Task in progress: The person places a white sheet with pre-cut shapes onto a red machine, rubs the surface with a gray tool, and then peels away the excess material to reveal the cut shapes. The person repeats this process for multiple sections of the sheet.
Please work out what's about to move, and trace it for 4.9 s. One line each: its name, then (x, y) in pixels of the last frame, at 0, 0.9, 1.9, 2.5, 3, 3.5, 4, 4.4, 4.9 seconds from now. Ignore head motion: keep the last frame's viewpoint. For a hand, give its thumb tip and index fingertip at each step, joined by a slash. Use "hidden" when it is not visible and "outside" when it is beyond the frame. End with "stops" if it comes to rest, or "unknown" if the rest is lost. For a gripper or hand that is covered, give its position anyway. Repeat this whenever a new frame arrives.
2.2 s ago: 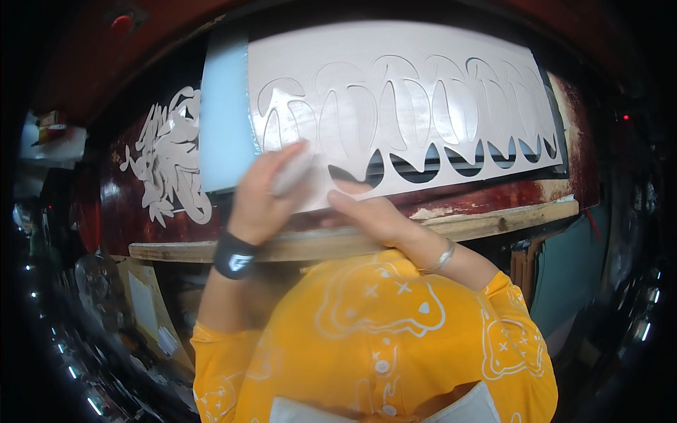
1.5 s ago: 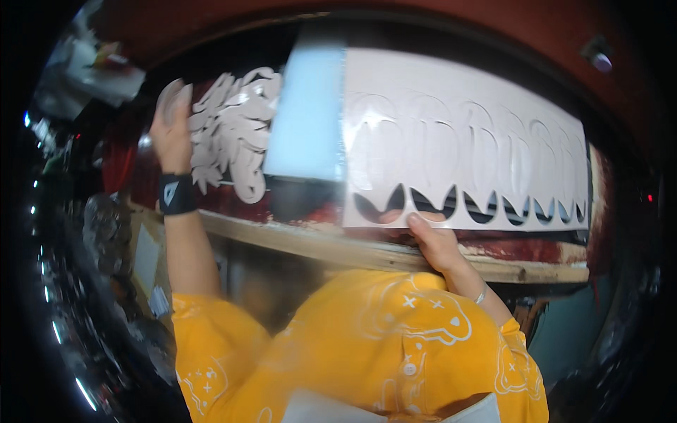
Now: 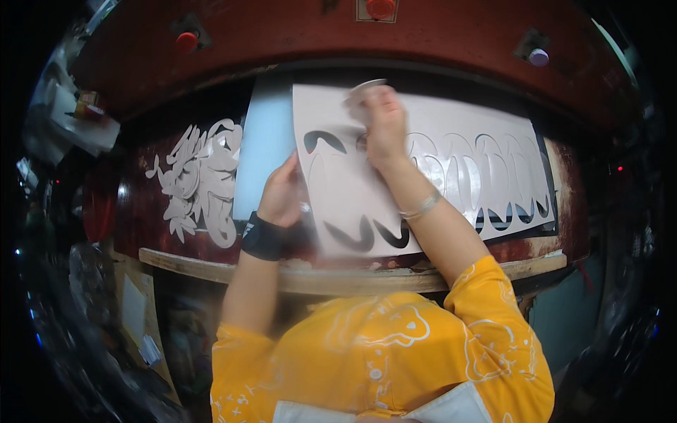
white die-cut sheet: (423, 164) (424, 172) (427, 170) (428, 170) (433, 170) (439, 164) (430, 172) (430, 167) (425, 169)
bunch of white curved cutouts: (365, 95) (347, 160) (330, 152) (411, 121) (386, 123) (384, 140) (429, 148) (529, 136) (418, 123)
left hand: (293, 150)/(319, 146) (316, 159)/(330, 150) (285, 149)/(320, 146) (304, 153)/(340, 144) (319, 125)/(354, 132) (337, 158)/(342, 135) (335, 137)/(381, 132) (357, 147)/(382, 137) (376, 142)/(383, 140)
right hand: (360, 96)/(354, 95) (338, 177)/(358, 158) (310, 181)/(326, 166) (388, 105)/(389, 100) (379, 111)/(381, 104) (370, 148)/(377, 140) (417, 121)/(421, 133) (534, 115)/(520, 88) (406, 124)/(412, 116)

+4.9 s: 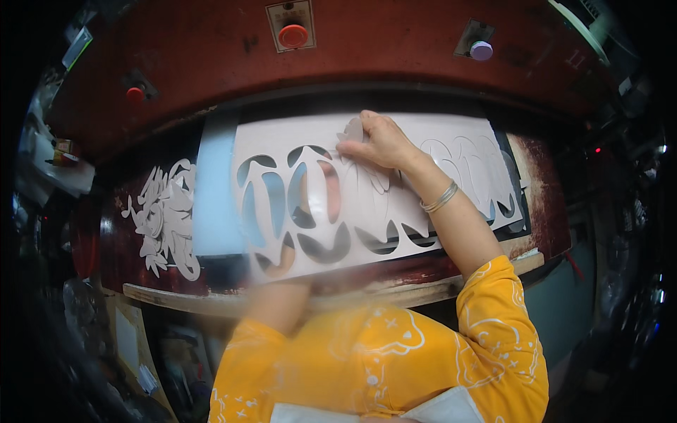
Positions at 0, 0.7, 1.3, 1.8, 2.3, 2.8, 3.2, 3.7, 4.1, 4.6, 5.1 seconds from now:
white die-cut sheet: (372, 188) (373, 187) (383, 183) (380, 167) (389, 180) (379, 187) (381, 183) (385, 186) (375, 184) stops
bunch of white curved cutouts: (358, 143) (409, 174) (374, 166) (478, 151) (428, 116) (401, 141) (405, 174) (451, 164) (491, 191) (441, 136) (487, 135)
left hand: (319, 168)/(327, 164) (336, 189)/(336, 169) (343, 181)/(349, 171) (371, 163)/(378, 145) (383, 169)/(391, 159) (371, 188)/(371, 179) (364, 191)/(371, 177) (365, 181)/(373, 182) (362, 177)/(378, 173) (385, 172)/(389, 171) (409, 178)/(412, 175)
right hand: (343, 147)/(352, 137) (386, 175)/(386, 166) (363, 169)/(381, 166) (504, 129)/(478, 124) (405, 115)/(402, 99) (392, 128)/(395, 129) (396, 168)/(401, 168) (437, 155)/(441, 162) (502, 176)/(491, 174) (428, 131)/(431, 129) (490, 111)/(487, 114)

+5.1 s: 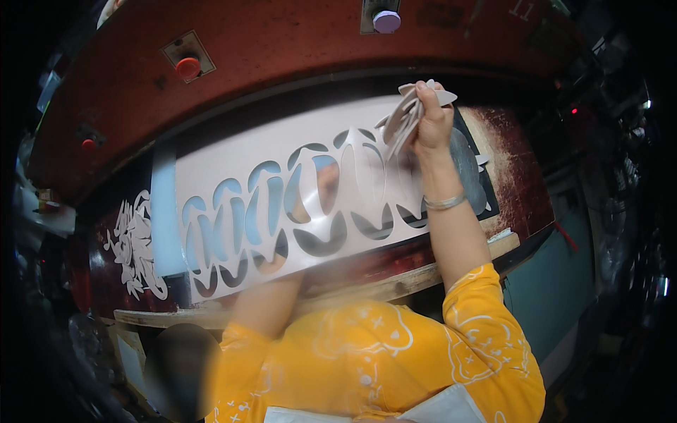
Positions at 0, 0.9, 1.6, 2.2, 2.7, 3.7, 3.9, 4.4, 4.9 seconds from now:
white die-cut sheet: (309, 188) (318, 191) (306, 204) (313, 207) (333, 196) (339, 195) (335, 196) stops
bunch of white curved cutouts: (410, 114) (379, 234) (388, 228) (416, 192) (479, 188) (421, 189) (424, 189) (422, 192) (483, 164)
left hand: (340, 176)/(346, 172) (348, 164)/(360, 159) (325, 215)/(334, 207) (355, 200)/(360, 192) (339, 179)/(360, 185) (334, 166)/(366, 185) (334, 167)/(371, 182) (336, 157)/(398, 163) (339, 158)/(386, 148)
right hand: (409, 87)/(408, 91) (350, 257)/(362, 248) (351, 240)/(359, 233) (375, 201)/(373, 182) (484, 155)/(467, 153) (408, 188)/(418, 166) (410, 189)/(416, 173) (406, 187)/(416, 172) (490, 139)/(475, 125)

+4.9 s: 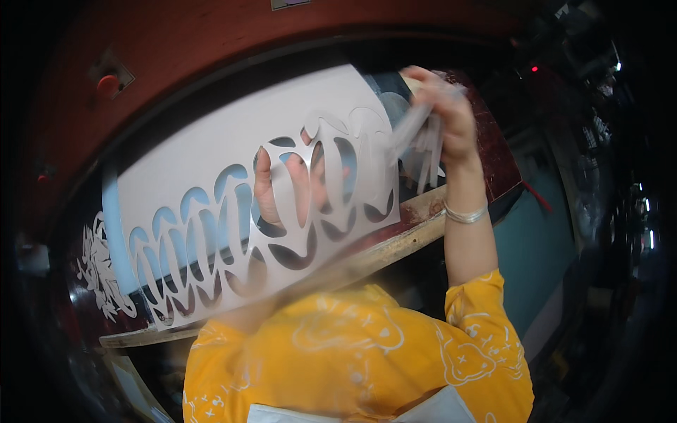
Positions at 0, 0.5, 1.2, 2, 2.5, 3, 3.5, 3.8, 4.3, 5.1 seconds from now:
white die-cut sheet: (259, 185) (249, 192) (219, 205) (205, 179) (229, 146) (241, 145) (239, 136) (237, 139) (240, 117) (213, 140)
bunch of white curved cutouts: (423, 129) (367, 121) (317, 85) hidden hidden hidden hidden hidden hidden hidden
small bunch of white cutouts: hidden hidden hidden hidden hidden (334, 97) (441, 115) (363, 98) (471, 169) (379, 76)
left hand: (259, 147)/(310, 127) (257, 170)/(309, 162) (281, 175)/(300, 179) (291, 136)/(316, 132) (252, 148)/(286, 129) (320, 140)/(318, 119) (325, 100)/(347, 95) (312, 103)/(334, 96) (290, 74)/(332, 52) (375, 254)/(393, 241)
right hand: (427, 100)/(410, 87) (349, 85)/(345, 87) (324, 2)/(304, 28) (160, 120)/(171, 104) (304, 77)/(316, 62) (319, 108)/(334, 88) (391, 111)/(379, 102) (347, 91)/(359, 77) (492, 159)/(462, 165) (390, 55)/(378, 57)

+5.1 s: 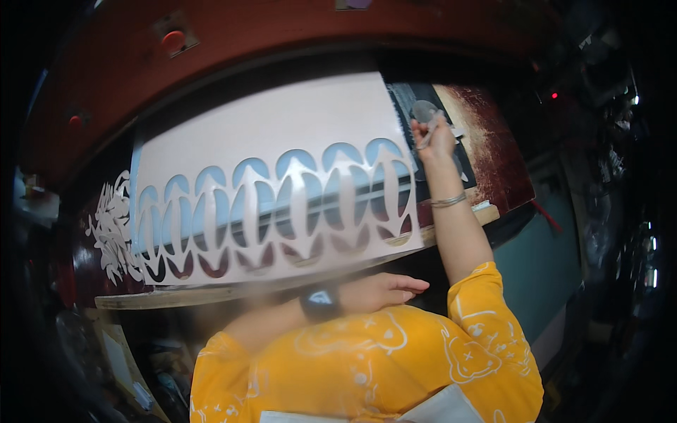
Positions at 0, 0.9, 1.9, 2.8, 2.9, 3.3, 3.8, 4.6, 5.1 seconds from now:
white die-cut sheet: (275, 178) (224, 180) (288, 183) (248, 185) (240, 193) (226, 192) (211, 179) (242, 208) (263, 218)
gray sole-shaped cutting die: (426, 116) hidden (429, 126) (191, 148) (193, 149) (185, 160) (163, 171) (161, 183) hidden
left hand: (409, 299)/(423, 289) (167, 274)/(162, 253) (215, 323)/(225, 309) (168, 229)/(167, 217) (165, 229)/(166, 219) (159, 231)/(158, 223) (161, 231)/(157, 227) (170, 262)/(160, 245) (168, 244)/(162, 227)
right hand: (440, 114)/(429, 114) (163, 167)/(166, 147) (427, 155)/(445, 131) (190, 180)/(191, 147) (191, 180)/(195, 143) (178, 182)/(176, 146) (155, 189)/(155, 154) (344, 46)/(393, 32) (411, 100)/(446, 97)

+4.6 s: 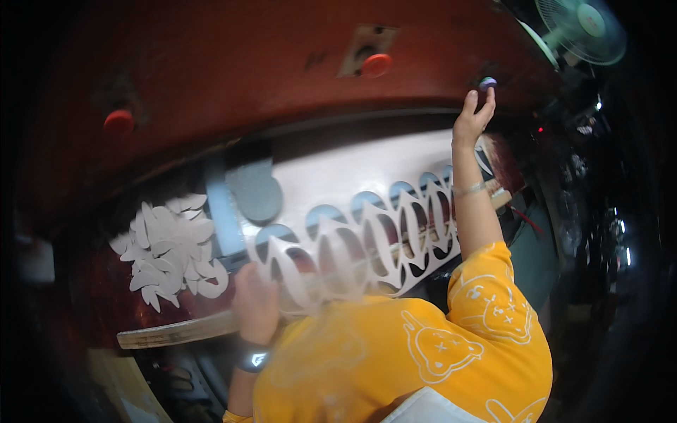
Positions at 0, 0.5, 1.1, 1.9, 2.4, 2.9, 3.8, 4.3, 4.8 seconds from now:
white die-cut sheet: (354, 211) (367, 231) (371, 233) (334, 175) (333, 176) (342, 186) (369, 221) (365, 220) (351, 186)
gray sole-shaped cutting die: (254, 185) hidden hidden (252, 167) (298, 147) (298, 161) (298, 161) (298, 161) (284, 158)
left hand: (270, 283)/(255, 264) (261, 262)/(249, 241) (262, 260)/(247, 236) (271, 268)/(244, 235) (274, 272)/(248, 235) (268, 271)/(253, 240) (258, 257)/(244, 228) (259, 254)/(238, 223) (265, 266)/(243, 237)
right hand: (470, 91)/(490, 87) (498, 133)/(505, 130) (381, 255)/(384, 232) (232, 182)/(232, 140) (283, 164)/(277, 129) (358, 105)/(372, 80) (385, 251)/(380, 230) (393, 251)/(384, 231) (269, 160)/(272, 122)

